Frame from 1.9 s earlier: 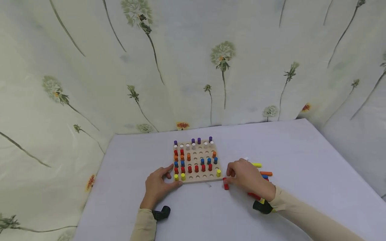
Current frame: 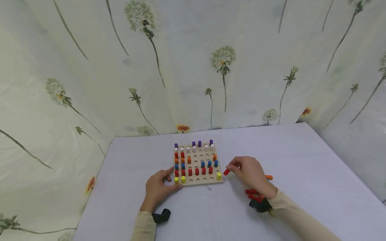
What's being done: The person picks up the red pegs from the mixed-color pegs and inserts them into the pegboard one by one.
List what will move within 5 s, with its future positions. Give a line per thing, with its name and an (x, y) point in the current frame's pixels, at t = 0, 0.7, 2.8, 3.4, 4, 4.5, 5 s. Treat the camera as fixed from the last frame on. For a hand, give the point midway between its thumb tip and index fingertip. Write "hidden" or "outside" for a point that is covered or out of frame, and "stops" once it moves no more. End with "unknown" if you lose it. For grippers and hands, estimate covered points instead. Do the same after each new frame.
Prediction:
red peg: (227, 171) (207, 153) hidden (189, 155) stops
right hand: (234, 166) (215, 149) (194, 153) (193, 152) (208, 155) (236, 158) (261, 167)

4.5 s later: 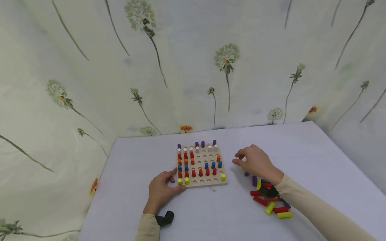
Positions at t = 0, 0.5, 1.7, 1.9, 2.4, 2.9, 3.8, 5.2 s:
red peg: (268, 185) (268, 185) (275, 185) (276, 184) (277, 185) (281, 181) (239, 165) (217, 153)
right hand: (240, 159) (266, 168) (278, 185) (279, 185) (283, 185) (290, 178) (248, 162) (225, 148)

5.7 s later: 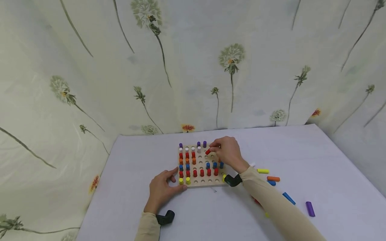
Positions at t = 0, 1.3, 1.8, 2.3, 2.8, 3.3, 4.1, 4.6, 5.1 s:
red peg: (209, 151) (200, 155) stops
red peg: (258, 195) (258, 195) (258, 195) (258, 195) (258, 195) (258, 195) (253, 195) (252, 198) (253, 189)
right hand: (217, 147) (206, 154) (205, 153) (211, 155) (265, 175) (272, 188) (257, 190) (256, 194) (259, 189)

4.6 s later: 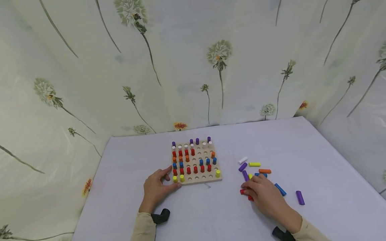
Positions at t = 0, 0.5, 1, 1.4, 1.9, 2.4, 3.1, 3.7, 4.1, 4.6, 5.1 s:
red peg: (244, 191) (245, 182) (244, 178) (242, 181) (235, 164) (229, 154) (221, 148) (212, 149) (208, 149) (212, 150) (212, 149)
right hand: (248, 188) (251, 182) (246, 176) (246, 177) (242, 163) (237, 154) (229, 145) (220, 145) (216, 146) stops

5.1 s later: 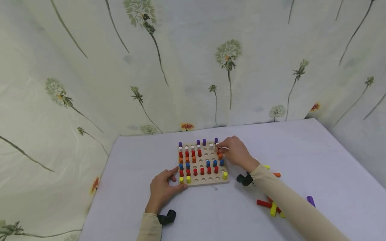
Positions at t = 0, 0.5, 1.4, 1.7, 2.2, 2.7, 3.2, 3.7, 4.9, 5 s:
red peg: (264, 204) (264, 204) (255, 179) (251, 178) (242, 164) (229, 152) (215, 148) (209, 152) (206, 152) (206, 153)
right hand: (225, 148) (254, 185) (256, 181) (255, 174) (250, 161) (238, 150) (223, 145) (216, 149) (211, 151) (212, 151)

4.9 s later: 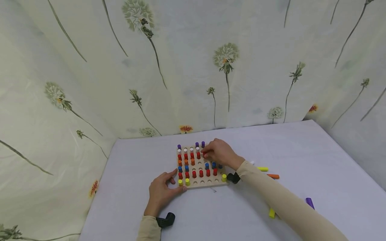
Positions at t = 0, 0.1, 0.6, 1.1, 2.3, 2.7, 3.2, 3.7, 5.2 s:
red peg: hidden hidden (273, 197) (273, 197) (262, 181) (246, 165) (227, 152) (216, 147) (212, 154)
right hand: (210, 153) (210, 153) (220, 155) (254, 176) (257, 176) (251, 161) (234, 150) (223, 145) (217, 151)

